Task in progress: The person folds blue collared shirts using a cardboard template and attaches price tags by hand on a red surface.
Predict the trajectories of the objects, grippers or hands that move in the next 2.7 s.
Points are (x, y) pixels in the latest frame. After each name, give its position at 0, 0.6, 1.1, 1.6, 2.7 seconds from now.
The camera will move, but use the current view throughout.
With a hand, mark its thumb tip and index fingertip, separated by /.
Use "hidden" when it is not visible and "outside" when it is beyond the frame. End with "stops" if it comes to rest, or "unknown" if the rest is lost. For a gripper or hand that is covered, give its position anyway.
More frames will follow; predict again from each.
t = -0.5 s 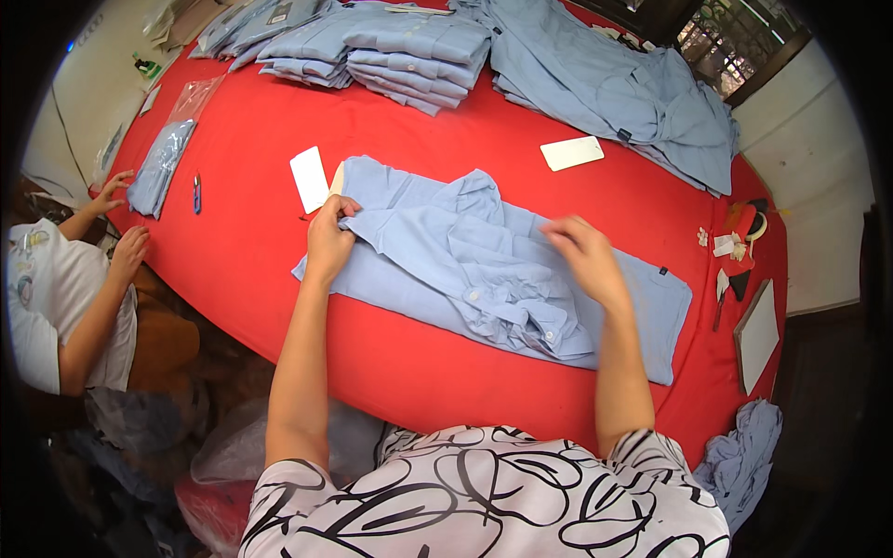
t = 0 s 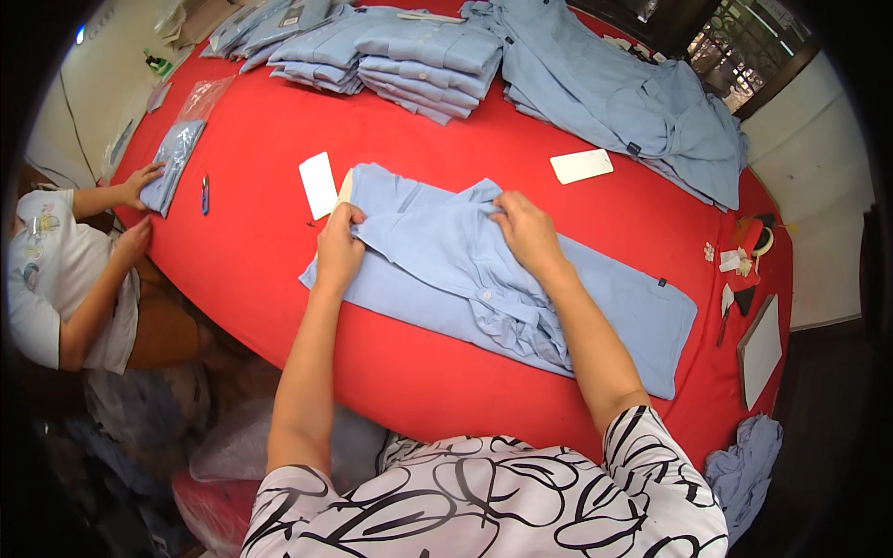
right hand: (492, 218)/(499, 209) (467, 196)/(468, 181) (445, 232)/(442, 217) (433, 225)/(441, 214) (495, 209)/(506, 202)

